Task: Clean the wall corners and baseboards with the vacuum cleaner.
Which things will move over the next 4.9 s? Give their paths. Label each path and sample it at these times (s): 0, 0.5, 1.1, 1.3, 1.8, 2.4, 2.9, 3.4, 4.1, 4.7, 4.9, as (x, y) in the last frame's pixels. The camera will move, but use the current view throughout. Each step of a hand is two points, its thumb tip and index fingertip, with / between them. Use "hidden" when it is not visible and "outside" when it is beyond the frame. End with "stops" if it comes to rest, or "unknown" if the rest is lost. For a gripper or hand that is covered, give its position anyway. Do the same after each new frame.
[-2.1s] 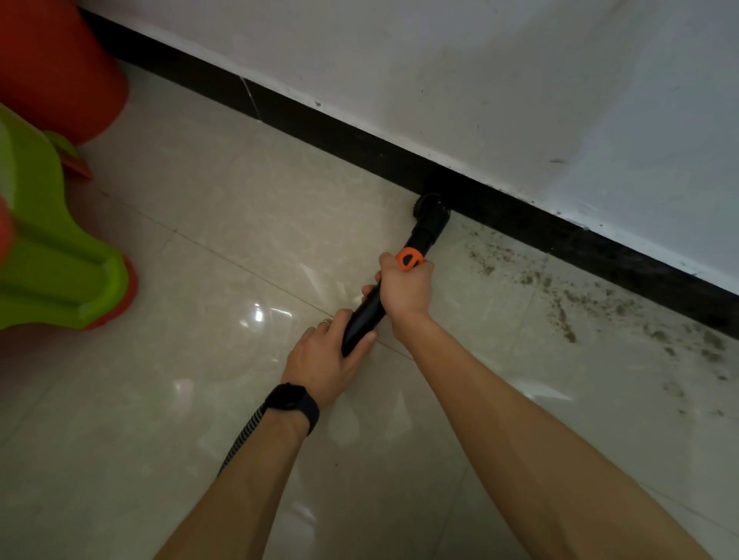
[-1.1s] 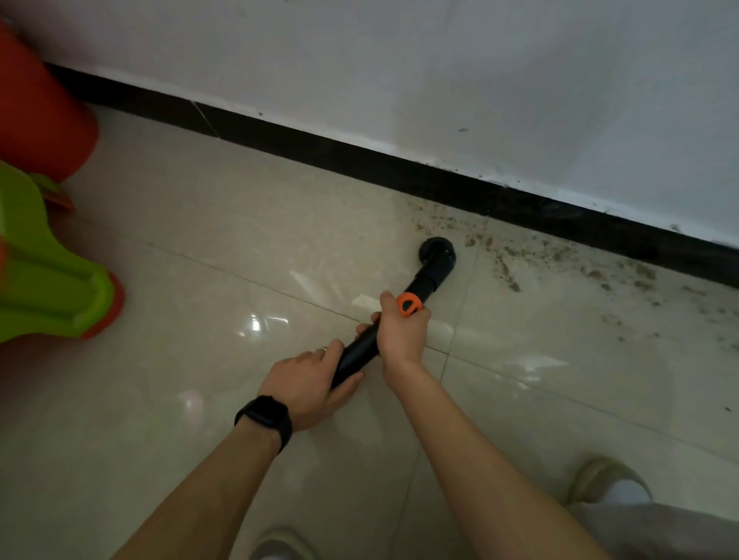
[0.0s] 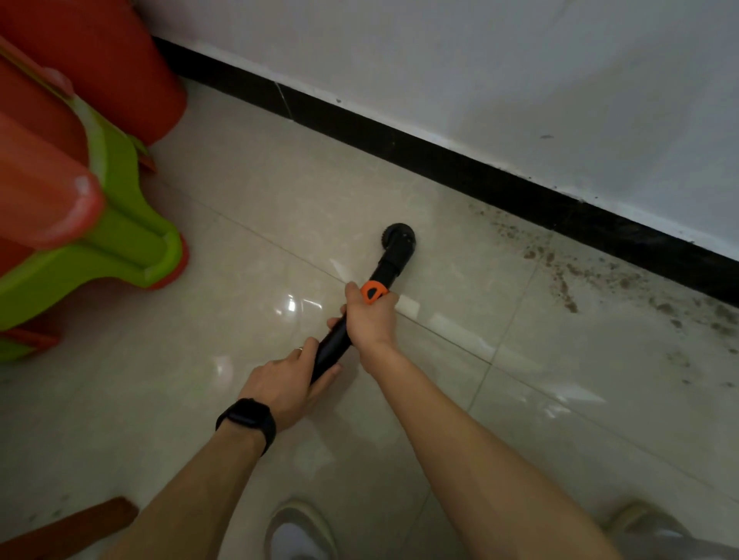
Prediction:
black vacuum hose wand with orange ring and round brush: (372, 293) (458, 332) (448, 322) (473, 305) (469, 276) (450, 248) (443, 267) (540, 381) (503, 349) (468, 306) (460, 289)
left hand: (337, 365)/(316, 360) (397, 392)/(378, 366) (396, 383)/(374, 366) (424, 368)/(401, 351) (429, 342)/(404, 328) (402, 310)/(389, 296) (370, 336)/(372, 308) (428, 408)/(440, 376) (405, 394)/(413, 363) (388, 370)/(390, 339) (386, 359)/(388, 332)
right hand: (350, 284)/(364, 291) (438, 317)/(443, 328) (431, 307)/(436, 319) (449, 293)/(458, 303) (445, 270)/(451, 276) (434, 239)/(444, 249) (425, 252)/(435, 263) (514, 356)/(524, 369) (478, 332)/(491, 343) (443, 297)/(456, 301) (436, 280)/(449, 285)

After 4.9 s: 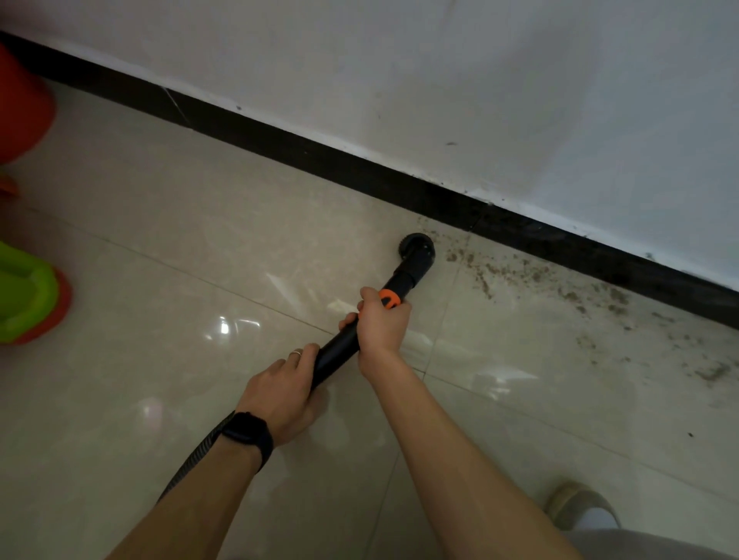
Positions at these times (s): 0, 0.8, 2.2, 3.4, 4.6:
black vacuum hose wand with orange ring and round brush: (387, 300) (397, 267) (413, 287) (400, 331) (434, 279)
left hand: (318, 386)/(317, 355) (330, 352)/(330, 324) (335, 367)/(342, 333) (316, 401)/(321, 366) (358, 354)/(360, 321)
right hand: (362, 294)/(376, 297) (375, 262)/(386, 264) (388, 280)/(398, 283) (382, 316)/(391, 326) (411, 270)/(423, 277)

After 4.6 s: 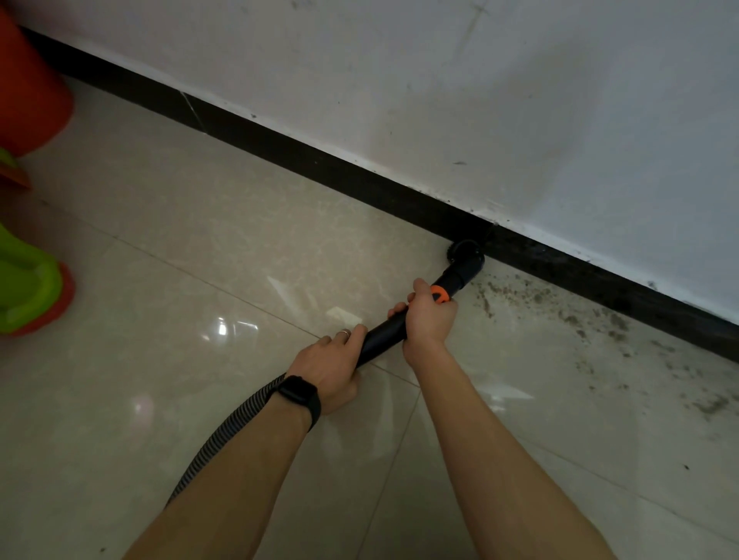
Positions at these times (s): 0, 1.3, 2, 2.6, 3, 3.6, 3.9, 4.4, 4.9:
black vacuum hose wand with orange ring and round brush: (436, 296) (444, 336) (443, 295) (427, 382) (447, 368) (463, 334) (469, 321) (448, 311) (468, 375)
left hand: (356, 367)/(360, 334) (349, 398)/(362, 361) (358, 368)/(365, 336) (328, 432)/(340, 397) (350, 422)/(363, 383) (369, 389)/(381, 354) (374, 378)/(388, 343) (363, 375)/(368, 344) (369, 418)/(382, 381)
right hand: (413, 285)/(425, 293) (418, 322)/(431, 328) (421, 285)/(432, 292) (409, 361)/(417, 374) (422, 350)/(433, 361) (436, 320)/(447, 327) (442, 307)/(453, 313) (429, 298)/(438, 307) (447, 355)/(458, 370)

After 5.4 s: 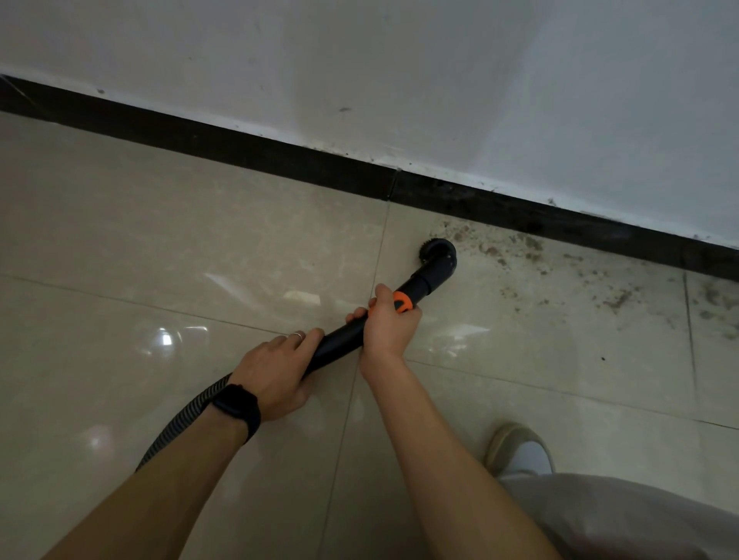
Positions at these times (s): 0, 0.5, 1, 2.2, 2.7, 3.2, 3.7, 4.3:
black vacuum hose wand with orange ring and round brush: (400, 303) (407, 280) (387, 266) (441, 307) (436, 292) (432, 272) (423, 334) (484, 368)
left hand: (312, 371)/(320, 333) (322, 350)/(329, 315) (307, 347)/(313, 310) (357, 380)/(364, 342) (359, 365)/(362, 332) (358, 348)/(361, 318) (329, 393)/(341, 353) (386, 402)/(399, 369)
right hand: (375, 291)/(389, 298) (382, 268)/(394, 276) (363, 257)/(376, 262) (415, 294)/(427, 299) (410, 280)/(421, 284) (408, 261)/(420, 266) (405, 315)/(414, 329) (462, 345)/(471, 361)

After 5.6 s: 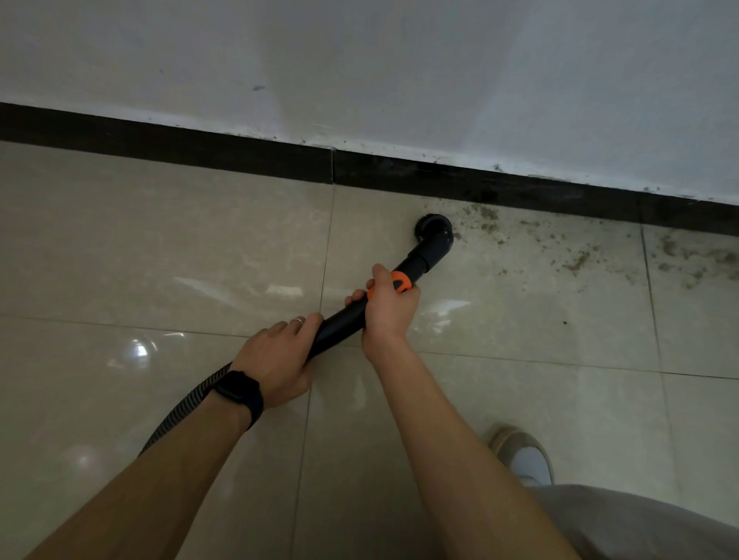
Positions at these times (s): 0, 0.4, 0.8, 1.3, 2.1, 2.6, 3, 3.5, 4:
black vacuum hose wand with orange ring and round brush: (398, 283) (397, 270) (378, 249) (406, 324) (417, 287) (416, 269) (414, 255) (387, 287) (451, 346)
left hand: (317, 355)/(319, 322) (317, 346)/(319, 314) (302, 337)/(302, 305) (312, 384)/(319, 350) (331, 357)/(336, 324) (334, 342)/(337, 308) (334, 332)/(337, 300) (307, 363)/(307, 331) (347, 388)/(364, 354)
right hand: (372, 270)/(386, 276) (370, 259)/(385, 264) (351, 242)/(366, 246) (382, 308)/(393, 316) (389, 273)/(403, 280) (388, 257)/(403, 262) (386, 245)/(399, 248) (367, 274)/(379, 283) (427, 325)/(437, 338)

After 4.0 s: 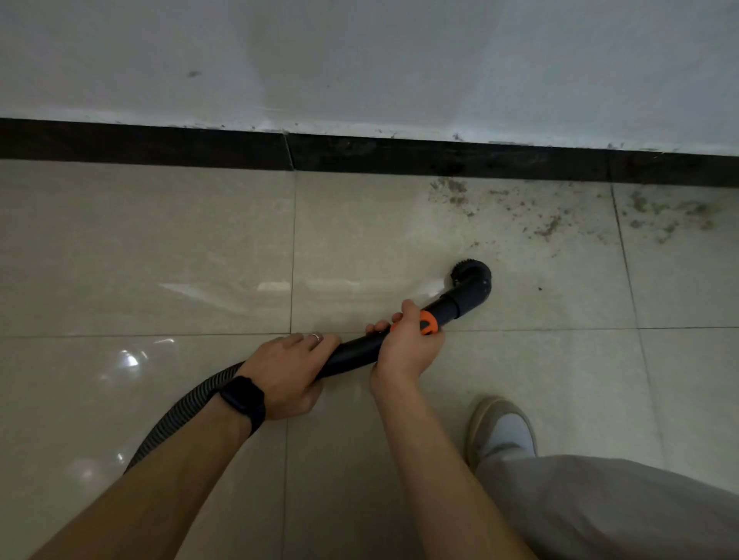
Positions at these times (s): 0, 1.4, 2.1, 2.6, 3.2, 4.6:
black vacuum hose wand with orange ring and round brush: (425, 323) (400, 257) (359, 237) (434, 318) (450, 296) (399, 229)
left hand: (324, 375)/(338, 339) (318, 329)/(319, 298) (286, 325)/(283, 293) (329, 364)/(342, 330) (346, 346)/(360, 316) (320, 311)/(323, 282)
right hand: (400, 304)/(411, 316) (371, 246)/(386, 252) (332, 228)/(348, 233) (407, 301)/(418, 309) (421, 280)/(435, 288) (370, 224)/(384, 227)

